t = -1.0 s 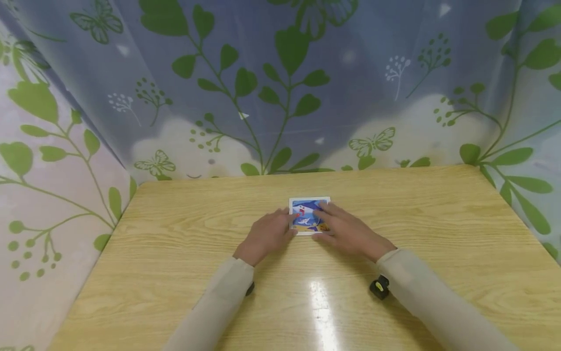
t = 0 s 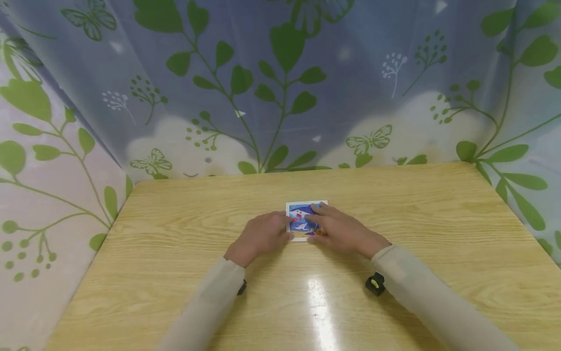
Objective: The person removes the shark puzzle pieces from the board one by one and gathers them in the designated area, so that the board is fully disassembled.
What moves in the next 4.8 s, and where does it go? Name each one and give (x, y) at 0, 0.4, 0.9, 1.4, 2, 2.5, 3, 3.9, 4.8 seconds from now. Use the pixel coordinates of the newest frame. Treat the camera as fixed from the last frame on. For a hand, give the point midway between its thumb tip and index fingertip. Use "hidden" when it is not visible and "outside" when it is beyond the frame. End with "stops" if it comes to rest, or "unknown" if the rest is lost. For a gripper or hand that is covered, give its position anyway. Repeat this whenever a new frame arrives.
blue and white corner puzzle piece: (295, 211) (295, 211) (295, 211) (295, 211) (295, 211) (294, 208) (294, 208) (291, 204) (252, 210)
left hand: (293, 224) (288, 211) (290, 207) (290, 206) (290, 206) (290, 207) (290, 206) (286, 200) (249, 207)

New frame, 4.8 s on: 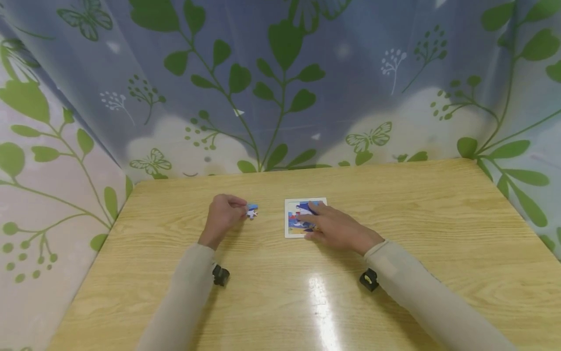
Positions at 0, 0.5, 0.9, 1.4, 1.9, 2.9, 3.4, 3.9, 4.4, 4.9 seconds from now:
left hand: (249, 206) (248, 207) (254, 205) (278, 207) (290, 214) (291, 215) (291, 214) (291, 211) (288, 210) (279, 210)

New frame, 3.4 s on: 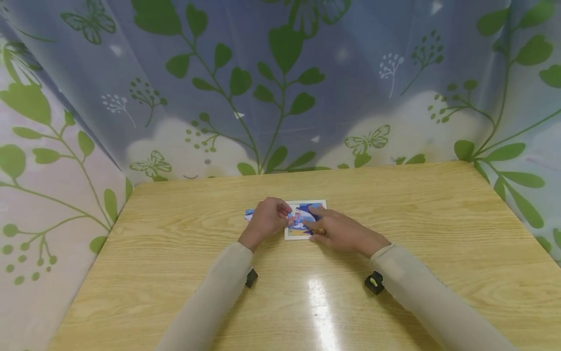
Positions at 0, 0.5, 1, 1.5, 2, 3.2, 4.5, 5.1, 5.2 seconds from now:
red and blue puzzle piece: (294, 219) (293, 218) (293, 217) (284, 216) (268, 219) (249, 227) (250, 225) hidden hidden
left hand: (291, 216) (291, 213) (288, 212) (279, 211) (263, 213) (246, 220) (250, 218) (277, 219) (280, 220)

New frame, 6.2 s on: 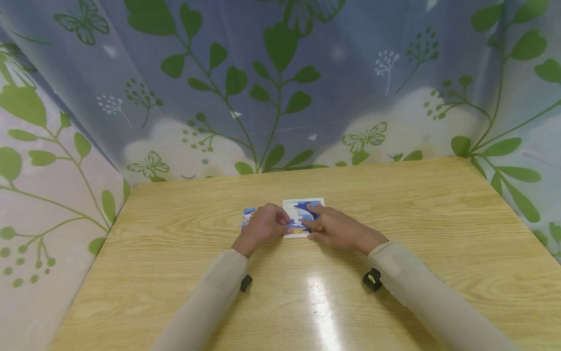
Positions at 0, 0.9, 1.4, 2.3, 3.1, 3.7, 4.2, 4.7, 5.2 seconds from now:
yellow and blue corner puzzle piece: (295, 229) (294, 228) (293, 228) (271, 226) (248, 236) stops
left hand: (291, 225) (290, 223) (288, 221) (268, 221) (245, 231) (243, 234) (243, 235) (244, 233) (260, 220)

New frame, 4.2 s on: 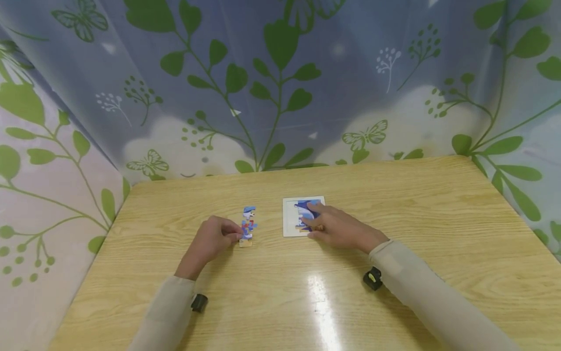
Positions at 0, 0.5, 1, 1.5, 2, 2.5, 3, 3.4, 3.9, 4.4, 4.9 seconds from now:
left hand: (243, 233) (244, 232) (260, 219) (283, 211) (295, 208) (296, 208) (296, 206) (296, 206) (297, 205) (297, 203) (287, 199)

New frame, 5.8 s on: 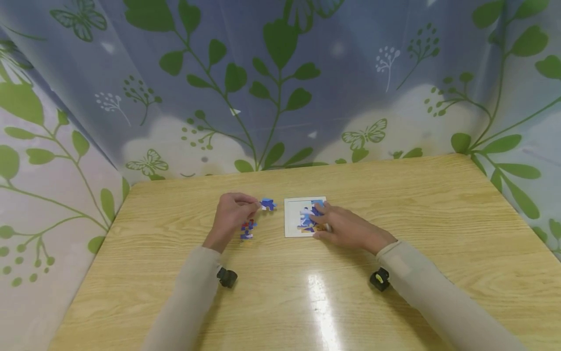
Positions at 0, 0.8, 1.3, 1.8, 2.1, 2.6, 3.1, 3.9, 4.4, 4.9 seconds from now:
light blue and white puzzle piece: (306, 216) (306, 216) (306, 216) (306, 216) (306, 216) (306, 216) (314, 216) (318, 216) (312, 212) (286, 215)
left hand: (260, 204) (258, 208) (258, 207) (270, 207) (285, 209) (307, 213) (308, 213) (312, 210) (306, 206) (282, 207)
right hand: (311, 223) (312, 223) (312, 223) (314, 223) (321, 225) stops

